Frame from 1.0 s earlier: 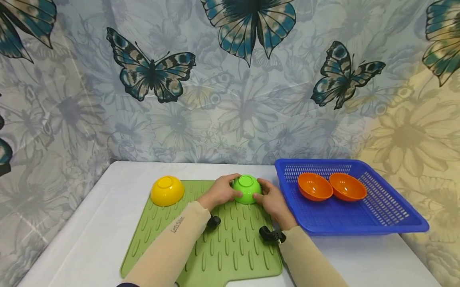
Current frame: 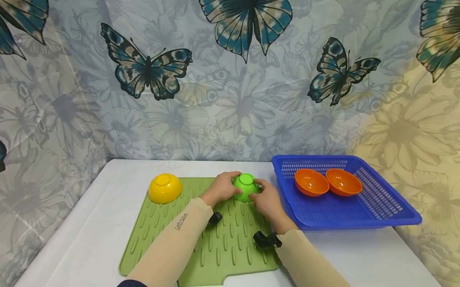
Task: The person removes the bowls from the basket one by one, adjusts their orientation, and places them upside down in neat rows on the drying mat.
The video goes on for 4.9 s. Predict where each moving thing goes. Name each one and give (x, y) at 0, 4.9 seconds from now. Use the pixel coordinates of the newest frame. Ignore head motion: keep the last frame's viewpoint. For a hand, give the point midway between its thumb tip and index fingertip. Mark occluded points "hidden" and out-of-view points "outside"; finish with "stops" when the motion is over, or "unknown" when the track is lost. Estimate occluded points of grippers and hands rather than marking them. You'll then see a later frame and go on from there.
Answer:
orange plastic bowl: (344, 183) (347, 171)
right hand: (258, 187) (368, 174)

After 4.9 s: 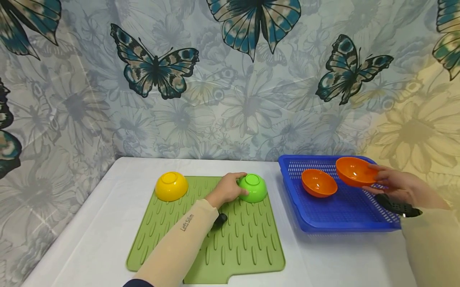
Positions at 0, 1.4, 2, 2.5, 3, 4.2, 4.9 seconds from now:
orange plastic bowl: (357, 172) (293, 181) (271, 193) (246, 204) (240, 205) (225, 195) (232, 200)
left hand: (254, 184) (254, 183) (236, 171) (234, 200) (232, 201) (222, 194) (229, 221)
right hand: (378, 175) (312, 178) (289, 190) (266, 200) (260, 201) (270, 179) (268, 180)

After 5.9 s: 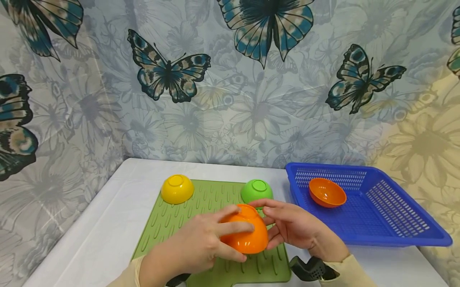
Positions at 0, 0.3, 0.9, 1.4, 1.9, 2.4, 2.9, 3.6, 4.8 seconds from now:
orange plastic bowl: (244, 229) (245, 232) (244, 229) (243, 220) (235, 216) (210, 220) (178, 234) (160, 240) (160, 243)
left hand: (238, 255) (246, 261) (248, 261) (249, 222) (239, 214) (211, 216) (177, 229) (157, 237) (162, 238)
right hand: (263, 209) (262, 212) (262, 213) (260, 208) (251, 210) (224, 217) (191, 231) (171, 237) (173, 239)

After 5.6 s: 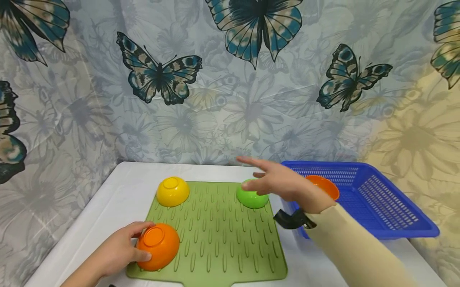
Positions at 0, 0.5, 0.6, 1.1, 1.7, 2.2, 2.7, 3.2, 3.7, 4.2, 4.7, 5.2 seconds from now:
orange plastic bowl: (323, 188) (323, 188) (323, 188) (323, 188) (320, 190) (324, 182) (320, 182) (302, 204) (286, 222) (258, 241) (246, 241) (234, 235)
left hand: (159, 241) (158, 242) (158, 242) (158, 242) (158, 242) (158, 242) (158, 242) (159, 241) (187, 229) (240, 235) (240, 233) (233, 232)
right hand: (246, 172) (338, 151) (344, 156) (338, 182) (337, 192) (338, 186) (337, 181) (320, 199) (303, 215) (276, 231) (266, 231) (284, 196)

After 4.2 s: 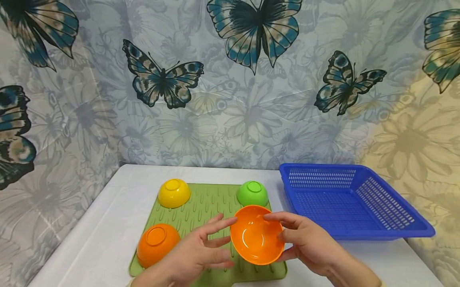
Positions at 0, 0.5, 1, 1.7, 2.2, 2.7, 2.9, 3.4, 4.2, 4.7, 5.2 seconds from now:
orange plastic bowl: (257, 235) (247, 236) (235, 230) (236, 239) (241, 251) (243, 247) (245, 236) (243, 230) (244, 241) (252, 245) (260, 245)
left hand: (240, 232) (240, 231) (233, 230) (233, 266) (245, 284) (247, 283) (250, 244) (244, 226) (246, 237) (254, 240) (261, 240)
right hand: (275, 229) (265, 229) (283, 196) (270, 206) (257, 226) (259, 230) (261, 224) (256, 220) (256, 237) (263, 242) (271, 243)

